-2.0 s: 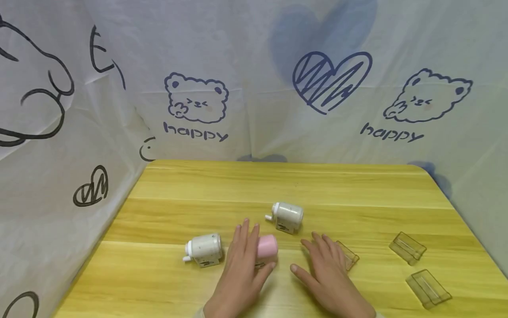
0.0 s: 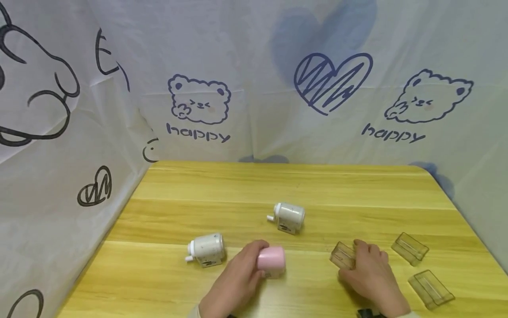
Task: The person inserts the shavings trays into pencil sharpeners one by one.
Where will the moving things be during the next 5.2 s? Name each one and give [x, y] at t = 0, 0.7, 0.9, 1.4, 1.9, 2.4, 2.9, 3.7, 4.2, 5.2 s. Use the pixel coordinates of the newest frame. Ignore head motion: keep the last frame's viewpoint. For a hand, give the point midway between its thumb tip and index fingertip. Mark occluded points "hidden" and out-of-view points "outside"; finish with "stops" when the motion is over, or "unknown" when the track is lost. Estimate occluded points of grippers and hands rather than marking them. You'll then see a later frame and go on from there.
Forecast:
clear shavings tray: [344, 256] [331, 251] [326, 252] [315, 256] [307, 260] [302, 265] [299, 268] [295, 272] stops
right hand: [343, 249] [333, 249] [330, 250] [318, 255] [310, 258] [305, 262] [302, 264] [298, 267] stops

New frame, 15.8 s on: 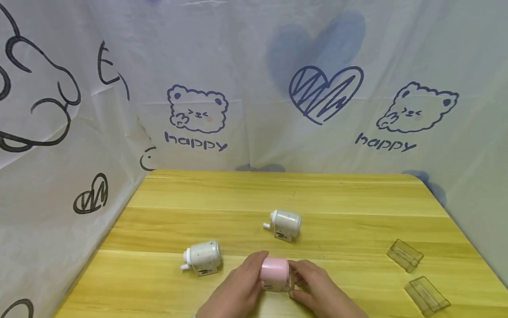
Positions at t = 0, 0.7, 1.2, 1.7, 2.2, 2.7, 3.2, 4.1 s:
right hand: [283, 271] [281, 271] [282, 270] [281, 272] [281, 272] [282, 268] [284, 264] [313, 242]

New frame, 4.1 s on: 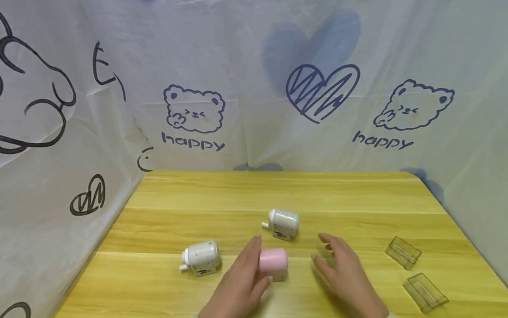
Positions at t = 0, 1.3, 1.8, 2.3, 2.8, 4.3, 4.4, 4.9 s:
white pencil sharpener: [202, 258] [207, 255] [230, 251] [274, 298] [277, 305] stops
smoky clear shavings tray: [403, 253] [376, 242] [372, 239] [363, 241] [361, 243] [357, 249] stops
left hand: [262, 249] [208, 250] [236, 242] [279, 292] [279, 301] [271, 303] stops
right hand: [312, 240] [358, 240] [351, 246] [348, 247] [349, 244] [349, 241] [350, 239] [344, 239]

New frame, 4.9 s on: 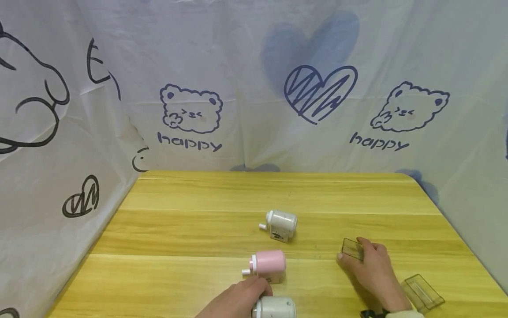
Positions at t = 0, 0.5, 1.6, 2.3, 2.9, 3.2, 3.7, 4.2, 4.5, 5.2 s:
smoky clear shavings tray: [354, 250] [342, 247] [311, 289] [305, 302] [305, 305] [305, 305] [304, 303] [303, 305] stops
right hand: [342, 240] [339, 244] [316, 287] [311, 299] [311, 302] [310, 301] [310, 299] [304, 299] stops

